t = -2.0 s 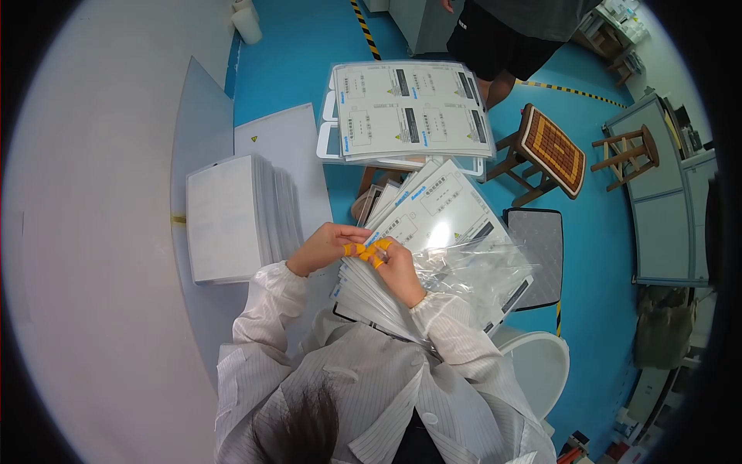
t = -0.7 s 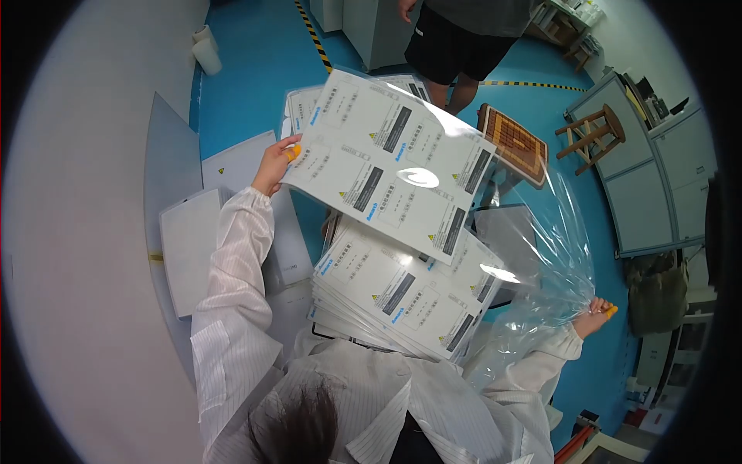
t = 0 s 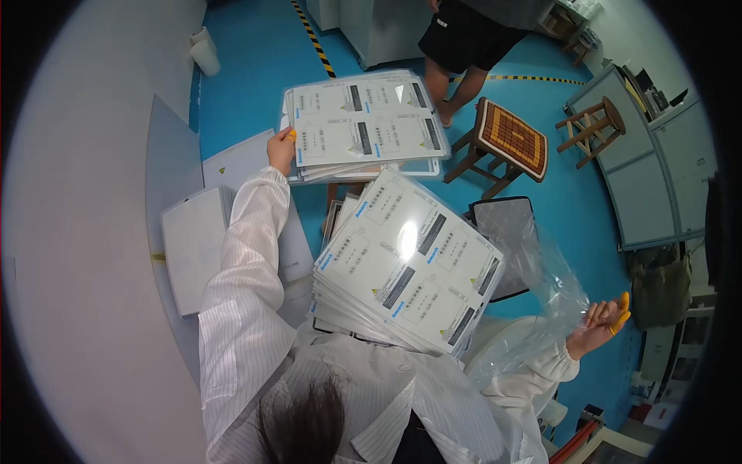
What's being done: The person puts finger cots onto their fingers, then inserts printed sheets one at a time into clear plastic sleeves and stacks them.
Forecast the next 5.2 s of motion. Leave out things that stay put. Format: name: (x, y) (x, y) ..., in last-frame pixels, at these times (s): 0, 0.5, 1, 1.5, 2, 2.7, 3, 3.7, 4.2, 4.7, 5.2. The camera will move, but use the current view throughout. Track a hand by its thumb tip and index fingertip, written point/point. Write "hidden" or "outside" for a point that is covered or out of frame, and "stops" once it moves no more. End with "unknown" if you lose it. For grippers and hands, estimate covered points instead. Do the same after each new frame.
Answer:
printed label sheet: (410, 260) (410, 260) (391, 247) (386, 247) (383, 248) (407, 249) (412, 249) (416, 246) (409, 235) (394, 207) (367, 111)
bunch of clear plastic film: (543, 304) (459, 266) (456, 269) (451, 270) (446, 270) (452, 273) (461, 275) (455, 273) (460, 266) (503, 266) (551, 292)
left hand: (293, 136)/(292, 128) (312, 263)/(316, 258) (325, 267)/(325, 261) (311, 266)/(312, 260) (310, 272)/(313, 263) (336, 265)/(343, 253) (339, 264)/(345, 254) (337, 266)/(348, 253) (328, 252)/(341, 233) (309, 184)/(315, 174) (297, 135)/(296, 126)
right hand: (626, 318)/(623, 296) (355, 275)/(354, 264) (348, 273)/(347, 262) (340, 273)/(341, 265) (337, 276)/(337, 266) (335, 283)/(345, 269) (349, 274)/(361, 264) (350, 276)/(352, 270) (413, 240)/(409, 240) (550, 256)/(546, 255) (609, 322)/(605, 320)

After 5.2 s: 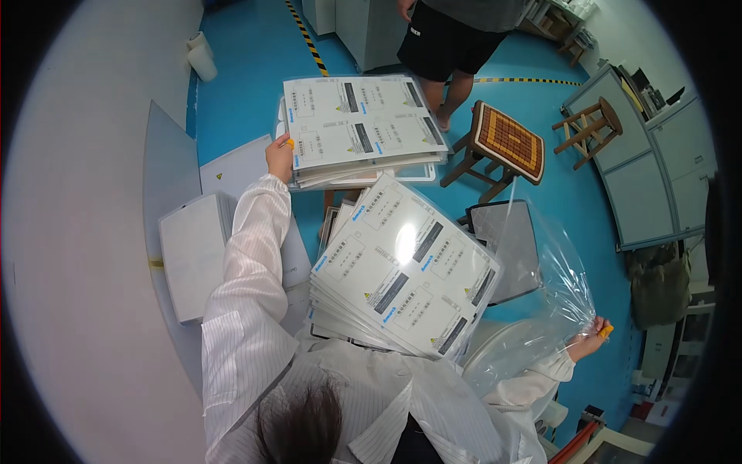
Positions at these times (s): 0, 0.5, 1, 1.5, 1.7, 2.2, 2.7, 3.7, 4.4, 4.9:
printed label sheet: (362, 118) (352, 137) stops
bunch of clear plastic film: (547, 296) (512, 265) (488, 267) (492, 267) (494, 269) (494, 276) (477, 298) (479, 257) (477, 280) (465, 272)
left hand: (292, 143)/(291, 133) (311, 221)/(315, 215) (268, 196)/(266, 192) (267, 191)/(272, 190) (263, 187)/(269, 186) (280, 167)/(281, 150) (298, 169)/(295, 153) (121, 415)/(109, 371) (98, 335)/(94, 267) (117, 340)/(117, 270)
right hand: (606, 325)/(603, 324) (429, 263)/(425, 251) (409, 271)/(404, 261) (412, 269)/(409, 260) (412, 270)/(409, 261) (416, 275)/(413, 266) (405, 295)/(403, 286) (338, 280)/(338, 273) (353, 281)/(355, 275) (355, 281)/(357, 277)

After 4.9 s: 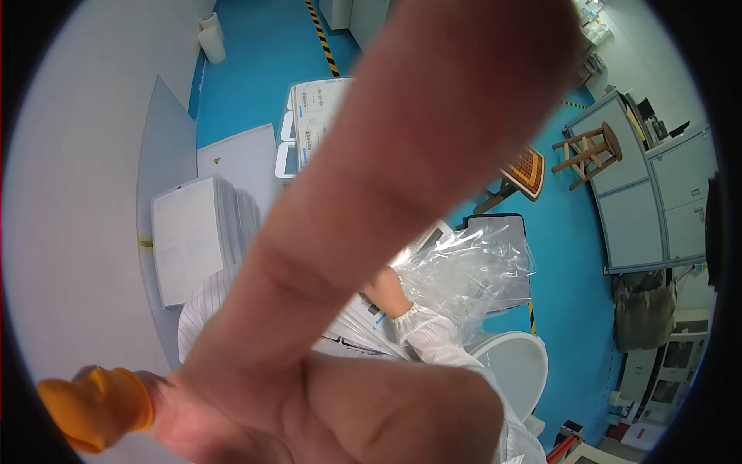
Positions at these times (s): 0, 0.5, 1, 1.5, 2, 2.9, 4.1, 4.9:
printed label sheet: (395, 258) (395, 258) (395, 258) (394, 257) (398, 258) (401, 255) (397, 248) (378, 183)
bunch of clear plastic film: (473, 273) (471, 272) (468, 274) (462, 277) (435, 275) (435, 274) (460, 268) (514, 257)
left hand: (85, 290)/(110, 171) (63, 285)/(69, 218) (300, 257)/(305, 244) (306, 263)/(307, 248) (312, 266)/(319, 257) (318, 260)/(322, 256) (314, 255)/(324, 245) (291, 168)/(298, 160)
right hand: (358, 273)/(361, 270) (358, 273)/(360, 268) (359, 272)/(358, 266) (354, 276)/(357, 272) (316, 285)/(327, 273) (323, 277)/(331, 268) (420, 237)/(416, 236) (570, 286)/(566, 293)

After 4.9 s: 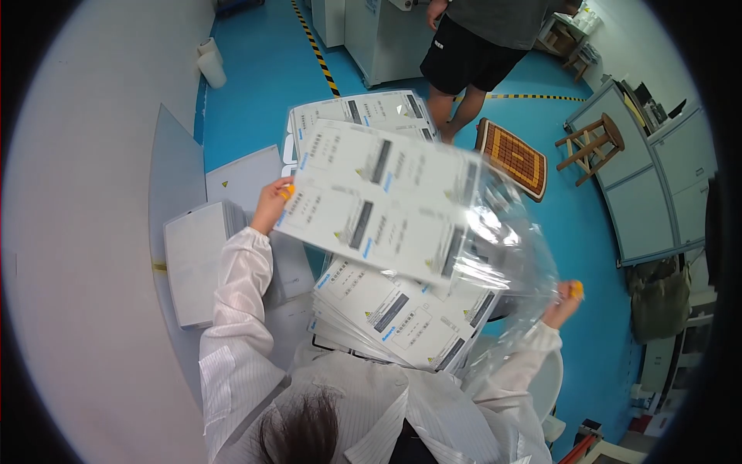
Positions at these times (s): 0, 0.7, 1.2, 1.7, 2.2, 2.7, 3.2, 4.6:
printed label sheet: (377, 200) (366, 137) (362, 140) (362, 140) (362, 140) (362, 140) (362, 140) hidden
printed label sheet: (406, 302) (406, 302) (406, 302) (385, 273) (387, 272) (387, 273) (393, 272) (365, 141)
bunch of clear plastic film: (516, 261) (538, 312) (466, 281) (436, 285) (440, 290) (444, 289) (458, 290) (495, 291)
left hand: (293, 191)/(300, 183) (295, 153)/(291, 146) (311, 277)/(312, 267) (312, 286)/(320, 276) (312, 286)/(320, 279) (309, 285)/(319, 273) (346, 255)/(355, 241) (313, 252)/(314, 246)
right hand: (574, 286)/(570, 293) (616, 328)/(608, 325) (367, 296)/(369, 287) (315, 300)/(325, 288) (326, 290)/(336, 281) (367, 269)/(367, 263) (393, 263)/(391, 263) (413, 308)/(410, 299)

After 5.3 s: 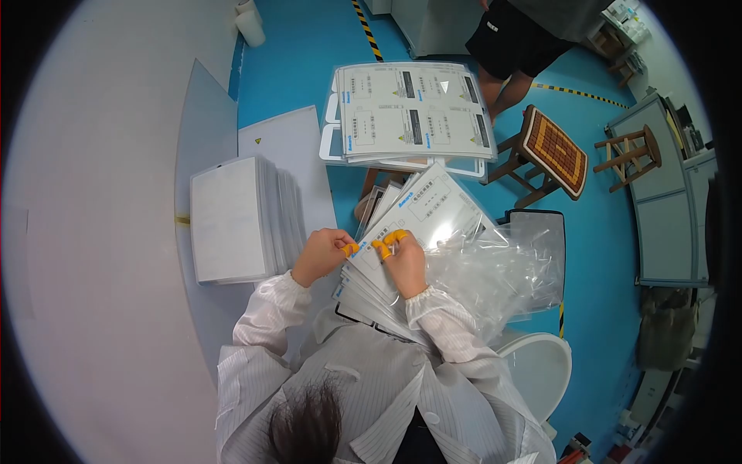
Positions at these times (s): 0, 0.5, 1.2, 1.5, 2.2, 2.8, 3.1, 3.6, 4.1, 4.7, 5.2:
printed label sheet: (436, 247) (437, 248) (435, 246) (440, 239) (419, 106) (415, 113) stops
bunch of clear plastic film: (493, 276) (486, 279) (495, 269) (510, 270) (581, 337) (514, 278) (498, 276) (470, 274) (474, 273) (493, 275) (529, 269)
left hand: (352, 250)/(353, 247) (351, 247)/(353, 245) (352, 228)/(363, 222) (382, 220)/(393, 213) (339, 115)/(342, 108) (349, 158)/(348, 153) (342, 253)/(347, 250) (346, 254)/(348, 249) (347, 257)/(354, 249) (350, 243)/(362, 231) (365, 201)/(376, 195)
right hand: (371, 252)/(386, 244) (371, 254)/(381, 247) (424, 239)/(422, 237) (458, 238)/(451, 239) (631, 377)/(627, 372) (515, 285)/(514, 271) (382, 268)/(381, 258) (341, 276)/(356, 264) (354, 272)/(361, 263) (422, 242)/(420, 243) (561, 265)/(557, 266)

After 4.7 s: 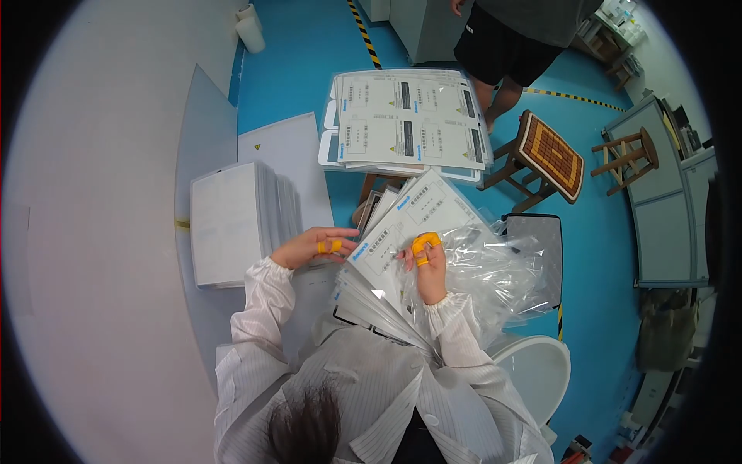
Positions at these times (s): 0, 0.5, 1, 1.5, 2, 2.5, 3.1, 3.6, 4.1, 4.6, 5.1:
printed label sheet: (431, 253) (429, 246) (421, 105) (418, 118) (413, 114) (413, 114) (413, 114) (413, 114) (413, 114) (413, 114) hidden
printed label sheet: hidden hidden (445, 262) (445, 262) (431, 254) (435, 250) (438, 253) (438, 251) (423, 275) (425, 290) (427, 231)
bunch of clear plastic film: (487, 276) (524, 271) (580, 334) (568, 320) (491, 272) (483, 272) (469, 269) (482, 270) (467, 294) (476, 303) (524, 303)
left hand: (347, 246)/(359, 235) (362, 205)/(372, 200) (340, 122)/(342, 111) (338, 129)/(332, 120) (345, 255)/(348, 250) (348, 253)/(348, 244) (346, 257)/(354, 243) (348, 256)/(354, 241) (343, 283)/(347, 272) (369, 274)/(377, 258) (351, 199)/(357, 191)
right hand: (417, 244)/(415, 245) (555, 266)/(551, 267) (615, 378)/(610, 379) (604, 330)/(602, 314) (386, 265)/(384, 256) (361, 259)/(375, 251) (365, 263)/(367, 258) (401, 243)/(399, 234) (399, 277)/(400, 270) (441, 277)/(434, 276) (542, 303)/(544, 305)

